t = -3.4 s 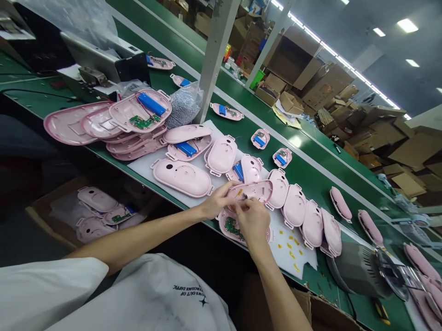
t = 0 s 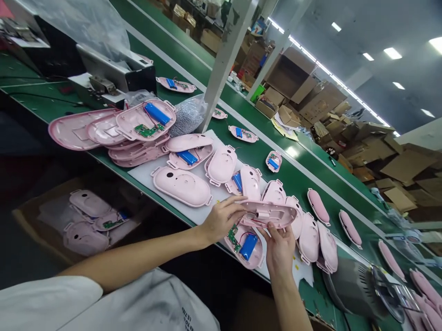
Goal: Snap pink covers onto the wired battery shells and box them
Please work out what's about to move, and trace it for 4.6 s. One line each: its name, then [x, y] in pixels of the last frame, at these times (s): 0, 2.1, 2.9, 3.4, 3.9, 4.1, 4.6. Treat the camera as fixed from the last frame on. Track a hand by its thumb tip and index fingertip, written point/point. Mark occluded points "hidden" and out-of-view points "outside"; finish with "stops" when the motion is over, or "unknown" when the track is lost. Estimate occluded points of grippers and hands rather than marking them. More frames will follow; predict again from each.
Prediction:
pink cover with red wires: [268, 214] [255, 206] [244, 205] [250, 205] [255, 206] [257, 206] [249, 201]
left hand: [243, 211]/[249, 210] [247, 200]/[241, 190] [238, 203]/[244, 194] unknown
right hand: [271, 222]/[279, 213] [361, 261]/[358, 262] [246, 198]/[255, 199] [372, 265]/[358, 263] [365, 263]/[363, 263] [287, 224]/[281, 222] [238, 212]/[235, 215]

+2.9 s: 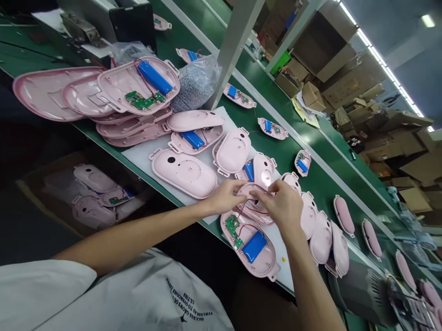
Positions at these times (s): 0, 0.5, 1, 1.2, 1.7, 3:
right hand: [259, 192]/[269, 194] [397, 280]/[377, 274] [388, 276]/[384, 276] [311, 233]/[302, 228] [250, 209]/[246, 212] [243, 208]/[240, 210]

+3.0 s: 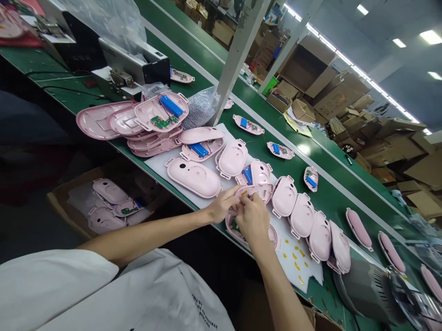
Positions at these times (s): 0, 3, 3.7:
pink cover with red wires: [254, 195] [347, 212] [347, 212]
pink shell with battery and circuit board: [311, 178] [255, 221] [252, 224]
left hand: [241, 201]/[251, 191] [256, 201]/[254, 196] [251, 199]/[252, 200]

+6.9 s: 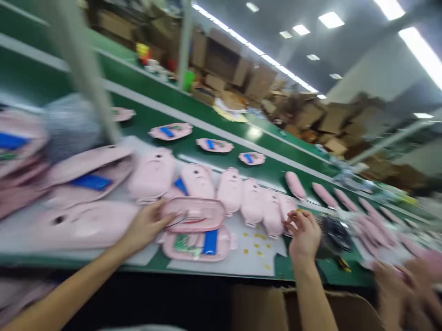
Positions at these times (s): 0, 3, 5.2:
pink shell with battery and circuit board: [252, 158] [254, 154] [109, 169]
right hand: [294, 212]/[293, 215] [257, 151]/[258, 154] [306, 233]/[305, 232]

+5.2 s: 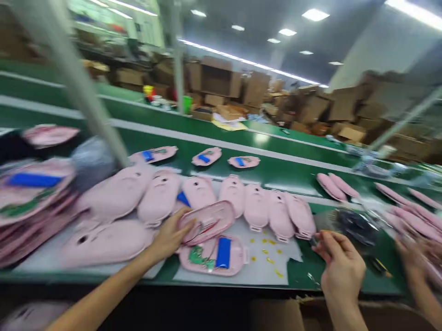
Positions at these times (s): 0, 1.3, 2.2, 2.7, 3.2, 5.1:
pink cover with red wires: hidden [197, 268] [277, 163] [289, 178] stops
pink shell with battery and circuit board: [213, 256] [203, 274] hidden hidden hidden hidden
pink shell with battery and circuit board: [244, 162] [244, 162] [225, 207] [202, 260] stops
right hand: [309, 230]/[310, 229] [210, 281]/[213, 230] [280, 176]/[287, 174] unknown

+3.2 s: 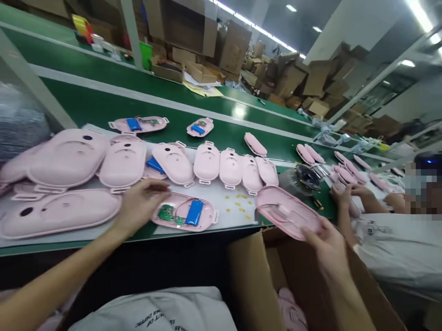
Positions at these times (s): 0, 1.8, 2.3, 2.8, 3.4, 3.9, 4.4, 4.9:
pink cover with red wires: [289, 212] hidden hidden [175, 190] [162, 197] [165, 191] [168, 185] [170, 184]
right hand: [292, 220]/[296, 212] [324, 185]/[317, 190] [318, 189]/[316, 190] [217, 184]/[218, 186] [163, 187]/[174, 183] [294, 179]/[288, 184] [315, 193]/[315, 197] [162, 199]/[163, 204]

